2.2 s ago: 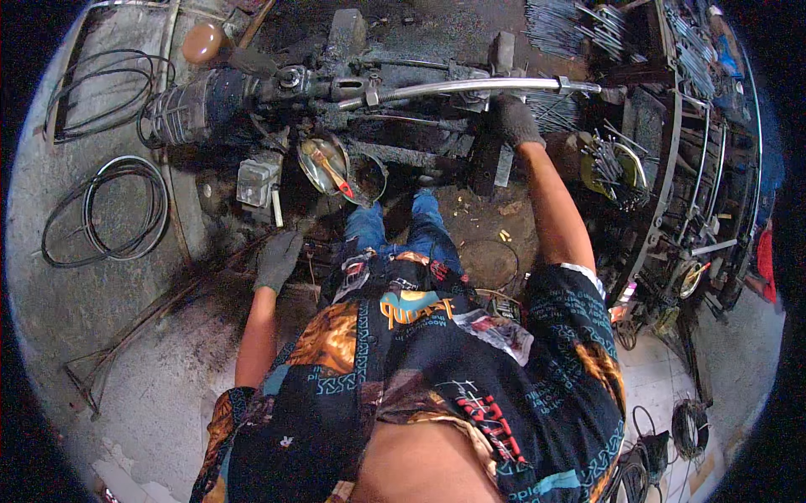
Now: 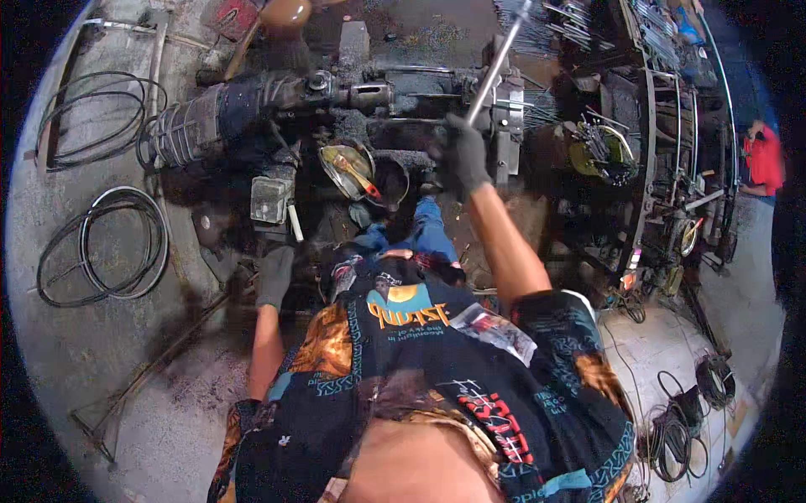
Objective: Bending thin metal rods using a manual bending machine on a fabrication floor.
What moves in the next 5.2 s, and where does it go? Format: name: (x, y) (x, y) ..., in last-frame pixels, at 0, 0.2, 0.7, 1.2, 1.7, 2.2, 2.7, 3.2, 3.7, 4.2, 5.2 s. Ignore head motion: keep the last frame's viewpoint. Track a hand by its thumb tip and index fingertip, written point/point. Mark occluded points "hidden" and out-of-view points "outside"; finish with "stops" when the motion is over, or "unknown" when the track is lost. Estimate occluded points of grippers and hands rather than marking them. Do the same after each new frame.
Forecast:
long steel clamp handle bar: (485, 91) (468, 91) (476, 94) (478, 85) stops
paintbrush with red-tipped wooden handle: (356, 174) (356, 174) (356, 174) (353, 174) (389, 93) (369, 79) (397, 103) (407, 123) (403, 114) (379, 139) (339, 166)
left hand: (290, 255)/(288, 252) (273, 253)/(271, 251) (283, 181)/(282, 169) outside (296, 15)/outside (289, 5)/outside (284, 4)/outside (285, 3)/outside outside (288, 7)/outside (285, 6)/outside
right hand: (448, 120)/(445, 131) (439, 103)/(438, 115) (445, 152)/(431, 159) (363, 180)/(377, 172) (387, 122)/(396, 118) (360, 104)/(375, 105) (410, 130)/(412, 137) (415, 160)/(415, 160) (411, 139)/(412, 146) (412, 172)/(415, 167) (374, 196)/(379, 185)

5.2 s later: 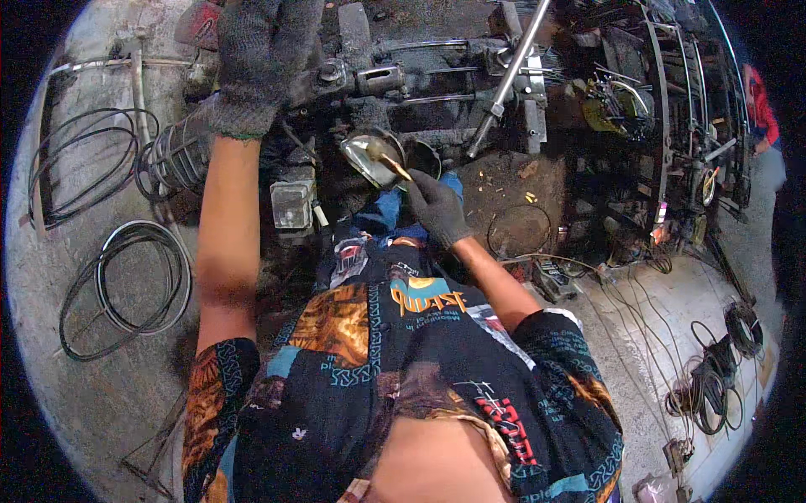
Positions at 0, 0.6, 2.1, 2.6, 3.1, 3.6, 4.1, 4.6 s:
paintbrush with red-tipped wooden handle: (394, 166) (397, 165) (453, 93) (459, 91) (462, 92) (466, 96) (464, 105) (467, 93)
left hand: outside outside outside outside outside outside (315, 1)/outside outside
right hand: (411, 186)/(412, 173) (420, 195)/(416, 176) (445, 113)/(447, 119) (457, 104)/(451, 112) (456, 106)/(454, 112) (458, 114)/(461, 112) (453, 127)/(461, 116) (453, 119)/(459, 106)

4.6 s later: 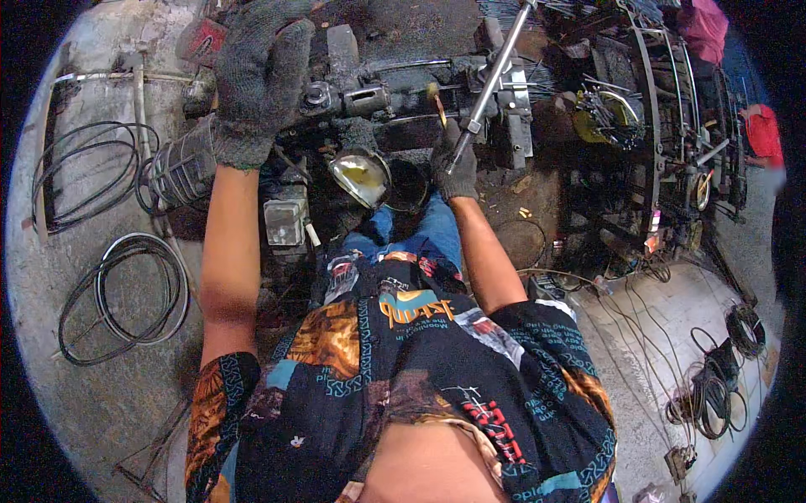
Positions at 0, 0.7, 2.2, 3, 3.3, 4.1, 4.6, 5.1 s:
paintbrush with red-tipped wooden handle: (441, 112) (444, 122) (366, 179) (380, 171) stops
gear lever with round brown knob: hidden hidden hidden (280, 57) (278, 54) (266, 38) stops
white switch handle: (312, 235) (312, 235) (312, 235) (312, 235) (312, 235) (312, 235) (312, 224) (321, 201)
left hand: (292, 29)/(300, 14) (300, 22)/outside (295, 34)/(304, 14) (294, 58)/(291, 26) (295, 61)/(288, 23) (295, 202)/(276, 198) (335, 227)/(327, 234) (359, 214)/(355, 219)
right hand: (440, 137)/(446, 123) (443, 145)/(450, 133) (383, 198)/(377, 171) (365, 112)/(378, 95) (366, 116)/(373, 98) (497, 140)/(497, 131) (494, 88)/(494, 87) (491, 88)/(497, 92)

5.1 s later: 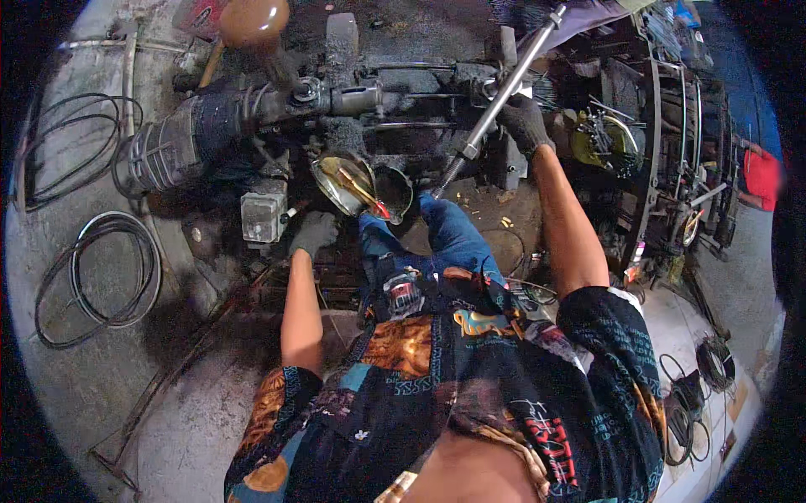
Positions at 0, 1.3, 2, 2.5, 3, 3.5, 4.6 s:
long steel clamp handle bar: (501, 97) (478, 97) (475, 96) (473, 89) (457, 87) (477, 88) (516, 102)
gear lever with round brown knob: (254, 21) (261, 16) (275, 19) (307, 27) (293, 42) (346, 16) (344, 35)
dark metal sliding vise carriage: (484, 102) (462, 104) (459, 103) (454, 98) (450, 96) (468, 100) (468, 100)
left hand: (339, 215)/(335, 220) (275, 8)/outside (288, 16)/outside (322, 27)/outside (303, 46)/(298, 14) (364, 23)/outside (367, 47)/(373, 2)
right hand: (496, 104)/(500, 107) (454, 102)/(465, 96) (455, 102)/(465, 91) (454, 114)/(472, 89) (492, 61)/(503, 41) (458, 64)/(471, 38) (459, 123)/(438, 143)

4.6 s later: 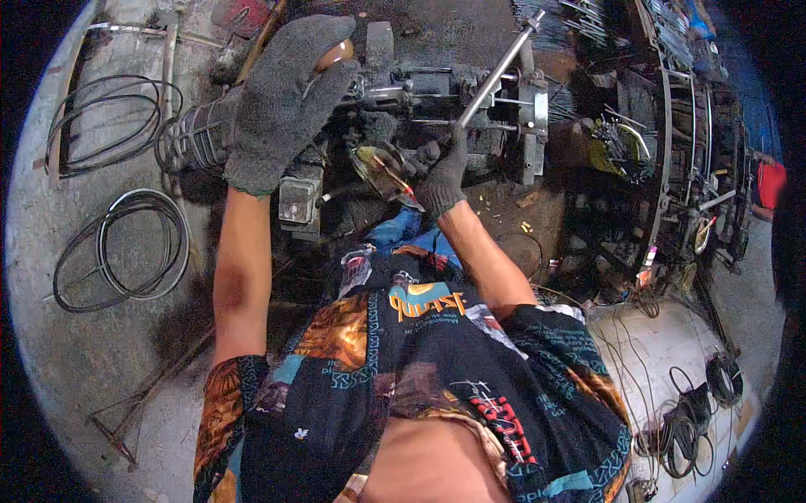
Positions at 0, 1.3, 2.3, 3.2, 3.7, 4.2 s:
long steel clamp handle bar: (476, 103) (467, 91) (468, 93) (464, 94) stops
gear lever with round brown knob: (332, 54) (317, 63) (339, 15) stops
left hand: (346, 65)/(345, 29) (327, 74)/(319, 38) (295, 149)/(287, 128) (310, 76)/(296, 45) (346, 19)/outside (342, 23)/outside
right hand: (455, 123)/(435, 142) (466, 37)/(490, 24) (464, 32)/(511, 28) (471, 34)/(509, 27) (476, 41)/(501, 25) (471, 35)/(511, 24)

